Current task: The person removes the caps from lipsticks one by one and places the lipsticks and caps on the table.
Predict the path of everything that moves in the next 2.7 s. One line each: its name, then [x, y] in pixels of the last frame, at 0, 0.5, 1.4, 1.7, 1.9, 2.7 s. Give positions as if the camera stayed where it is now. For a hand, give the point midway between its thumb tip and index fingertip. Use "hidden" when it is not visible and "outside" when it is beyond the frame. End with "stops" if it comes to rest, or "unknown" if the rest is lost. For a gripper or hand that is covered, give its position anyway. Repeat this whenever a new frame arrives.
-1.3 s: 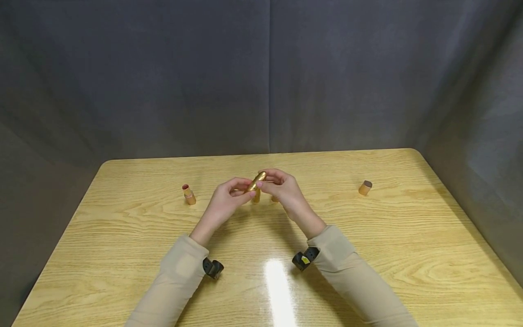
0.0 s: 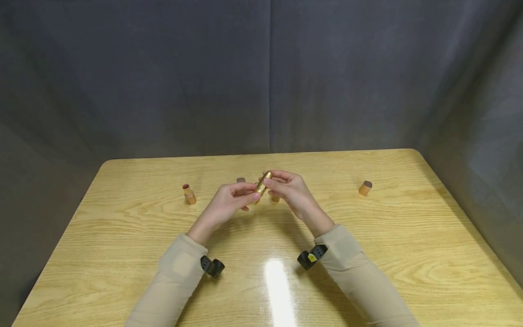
gold bullet-shaped lipstick: [260, 189] [260, 187] [263, 193] [256, 193] [255, 190] [227, 177]
gold rounded lipstick cap: [266, 177] [267, 175] [278, 170] [295, 163] [294, 165] [307, 166]
left hand: [260, 189] [261, 187] [263, 195] [257, 196] [257, 192] [233, 179]
right hand: [265, 176] [264, 177] [279, 169] [294, 161] [293, 163] [306, 165]

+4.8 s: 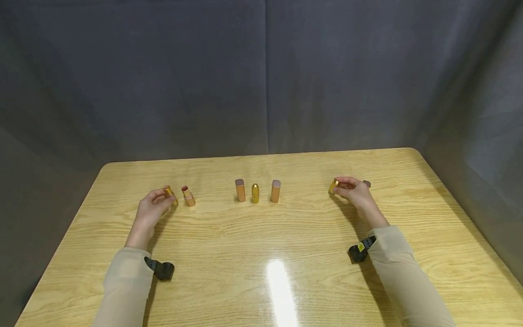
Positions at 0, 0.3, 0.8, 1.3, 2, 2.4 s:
left hand: [178, 191] [180, 193] [181, 194] [179, 194] [163, 186] [182, 175]
right hand: [330, 183] [330, 184] [331, 184] [334, 185] [337, 176] [331, 166]

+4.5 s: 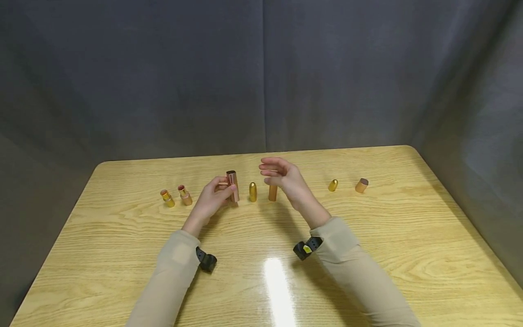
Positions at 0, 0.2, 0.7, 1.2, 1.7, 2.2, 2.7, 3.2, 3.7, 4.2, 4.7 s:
rose-gold lipstick: [234, 193] [233, 191] [241, 189] [243, 187] [245, 184] [249, 184] [252, 184] [243, 184] [233, 182] [224, 180] [204, 175]
rose-gold square lipstick cap: [231, 178] [233, 175] [245, 173] [248, 173] [253, 174] [256, 172] [260, 171] [282, 161] [288, 163] [297, 168] [303, 175]
left hand: [236, 182] [237, 179] [247, 178] [249, 181] [251, 182] [253, 181] [255, 182] [244, 185] [236, 184] [228, 180] [211, 175]
right hand: [265, 170] [261, 170] [252, 171] [254, 171] [256, 172] [259, 171] [262, 170] [285, 159] [289, 160] [298, 164] [302, 172]

